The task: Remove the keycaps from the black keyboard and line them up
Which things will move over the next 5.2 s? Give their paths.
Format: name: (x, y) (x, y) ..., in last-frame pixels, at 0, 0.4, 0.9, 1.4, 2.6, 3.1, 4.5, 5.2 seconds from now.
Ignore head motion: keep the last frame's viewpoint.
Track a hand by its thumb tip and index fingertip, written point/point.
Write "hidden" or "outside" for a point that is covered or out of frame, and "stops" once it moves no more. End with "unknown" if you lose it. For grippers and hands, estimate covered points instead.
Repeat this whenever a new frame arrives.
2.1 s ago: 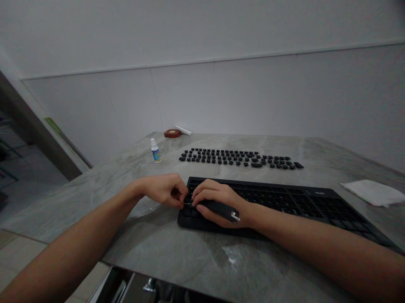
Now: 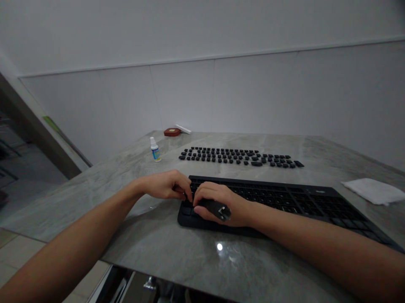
black keycap puller: (215, 208) (213, 206) (206, 192) (208, 191) (204, 191) (204, 191) (222, 186) (215, 175)
left hand: (188, 201)/(192, 206) (186, 201)/(194, 207) (186, 200)/(194, 206) (185, 201)/(194, 203) (190, 208)/(188, 204) (190, 208)/(187, 203) (193, 205)/(184, 201) (199, 191)/(201, 189)
right hand: (197, 213)/(196, 210) (196, 213)/(196, 210) (193, 208)/(200, 210) (191, 206)/(204, 210) (195, 203)/(203, 209) (195, 201)/(204, 207) (204, 185)/(217, 196) (206, 181)/(208, 186)

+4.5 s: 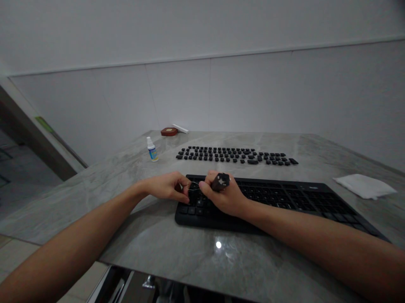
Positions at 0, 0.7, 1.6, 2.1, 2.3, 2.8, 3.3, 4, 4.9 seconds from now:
black keycap puller: (218, 183) (211, 173) (194, 184) (188, 180) (188, 180) (186, 180) (186, 178) (183, 176) (206, 158)
wide black keycap: hidden hidden hidden hidden hidden (181, 194) (180, 198) (179, 195) (181, 163)
left hand: (190, 203)/(181, 199) (196, 189)/(198, 188) (181, 196)/(183, 201) (183, 196)/(183, 201) (182, 197)/(182, 201) (182, 197)/(183, 201) (180, 197)/(180, 203) (181, 198)/(182, 205) (178, 164)/(184, 162)
right hand: (200, 183)/(213, 194) (202, 180)/(205, 184) (201, 196)/(197, 195) (197, 196)/(190, 198) (196, 195)/(189, 197) (196, 195)/(189, 198) (190, 194)/(186, 195) (186, 197)/(184, 196) (194, 174)/(201, 173)

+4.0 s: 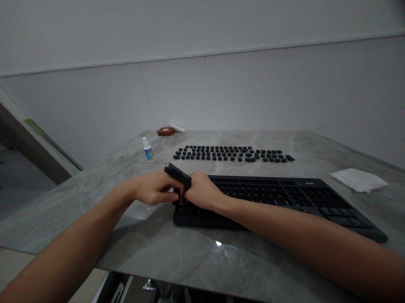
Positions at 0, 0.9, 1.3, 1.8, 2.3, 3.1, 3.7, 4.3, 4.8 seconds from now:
black keycap puller: (180, 176) (203, 157) (202, 158) (202, 158) (201, 158) (201, 158) (201, 158) (203, 157) (227, 229)
wide black keycap: (177, 196) (178, 163) (175, 166) (175, 168) (174, 169) (175, 164) stops
left hand: (179, 199)/(180, 205) (175, 164)/(181, 162) (173, 167)/(174, 165) (172, 168)/(175, 168) (172, 168)/(177, 169) (171, 165)/(176, 166) (171, 163)/(175, 164) (188, 168)/(192, 170) (200, 201)/(203, 205)
right hand: (184, 197)/(182, 196) (191, 174)/(199, 173) (191, 176)/(198, 174) (191, 176)/(199, 176) (191, 176)/(198, 175) (191, 176)/(199, 175) (191, 176)/(198, 175) (194, 172)/(200, 174) (212, 206)/(210, 203)

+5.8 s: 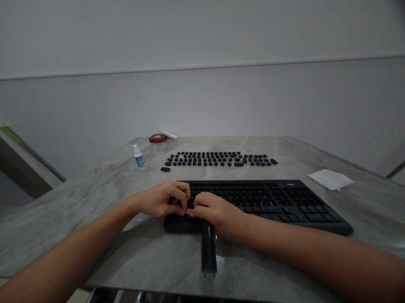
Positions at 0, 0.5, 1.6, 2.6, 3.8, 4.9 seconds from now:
black keycap puller: (209, 242) (206, 233) (209, 238) (210, 240) (211, 239) (215, 195)
right hand: (194, 217)/(191, 219) (196, 211)/(189, 210) (197, 213)/(191, 216) (196, 214)/(193, 217) (194, 213)/(191, 217) (191, 199)/(195, 209)

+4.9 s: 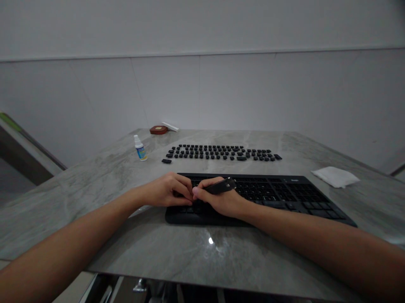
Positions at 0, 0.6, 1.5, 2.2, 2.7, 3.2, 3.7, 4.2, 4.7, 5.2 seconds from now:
black keycap puller: (218, 188) (217, 185) (215, 185) (222, 176) (227, 172) stops
small black keycap: hidden hidden hidden (198, 196) (191, 185) (183, 174) (178, 166) stops
left hand: (193, 203)/(194, 208) (192, 204)/(192, 208) (192, 204)/(191, 209) (195, 203)/(200, 207) (187, 188)/(195, 186) (185, 175)/(188, 176) (177, 167)/(179, 169) (163, 162)/(172, 156) (162, 164)/(169, 161) (167, 166)/(179, 163)
right hand: (193, 190)/(197, 201) (193, 189)/(202, 203) (199, 194)/(190, 195) (205, 188)/(198, 192) (209, 185)/(203, 188) stops

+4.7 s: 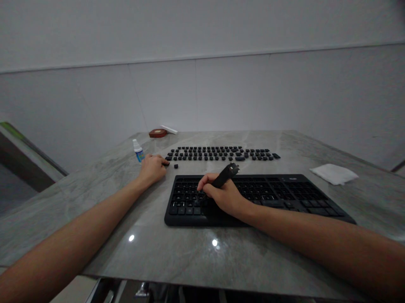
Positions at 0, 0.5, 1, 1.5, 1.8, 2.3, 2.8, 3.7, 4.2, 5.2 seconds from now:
black keycap puller: (224, 176) (224, 176) (224, 176) (224, 176) (224, 176) (214, 209) (216, 196) (224, 238) (225, 215) (228, 254)
left hand: (161, 167)/(169, 164) (166, 169)/(178, 165) (165, 168)/(175, 165) (164, 167)/(175, 164) (164, 165)/(174, 163) (184, 197)/(191, 204) (176, 202)/(194, 201) (202, 207)/(197, 214) (195, 206)/(196, 208) (195, 214)/(191, 215)
right hand: (205, 188)/(201, 193) (205, 188)/(200, 193) (205, 188)/(200, 193) (204, 188)/(200, 193) (205, 188)/(200, 192) (202, 201)/(194, 202) (203, 195)/(196, 199) (210, 226)/(205, 223) (211, 210)/(206, 212) (208, 223)/(206, 221)

